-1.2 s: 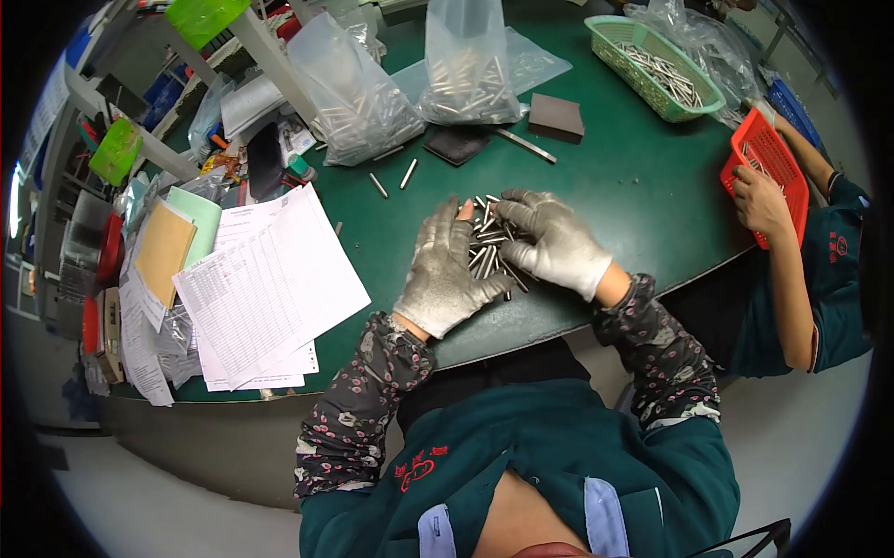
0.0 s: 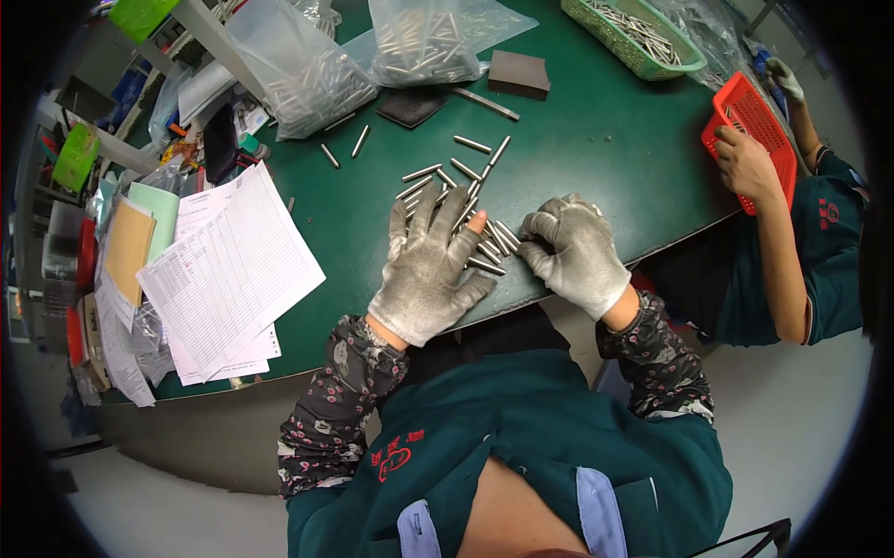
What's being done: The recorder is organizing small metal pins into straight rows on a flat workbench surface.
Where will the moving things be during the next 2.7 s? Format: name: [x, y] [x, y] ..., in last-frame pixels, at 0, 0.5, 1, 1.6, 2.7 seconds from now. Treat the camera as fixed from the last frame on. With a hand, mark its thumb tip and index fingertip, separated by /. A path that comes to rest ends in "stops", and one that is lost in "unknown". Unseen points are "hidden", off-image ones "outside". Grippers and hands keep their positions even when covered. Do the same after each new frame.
pile of small metal pins: [458, 219] [462, 218] [457, 214] [454, 215] [443, 208]
small metal pin: hidden hidden [528, 223] hidden [544, 232]
left hand: [487, 289]/[488, 220] [499, 289]/[494, 220] [510, 276]/[495, 217] [504, 277]/[497, 227] [521, 274]/[507, 230]
right hand: [532, 252]/[530, 236] [538, 241]/[533, 223] [548, 228]/[540, 215] [523, 245]/[509, 220] [548, 240]/[565, 237]

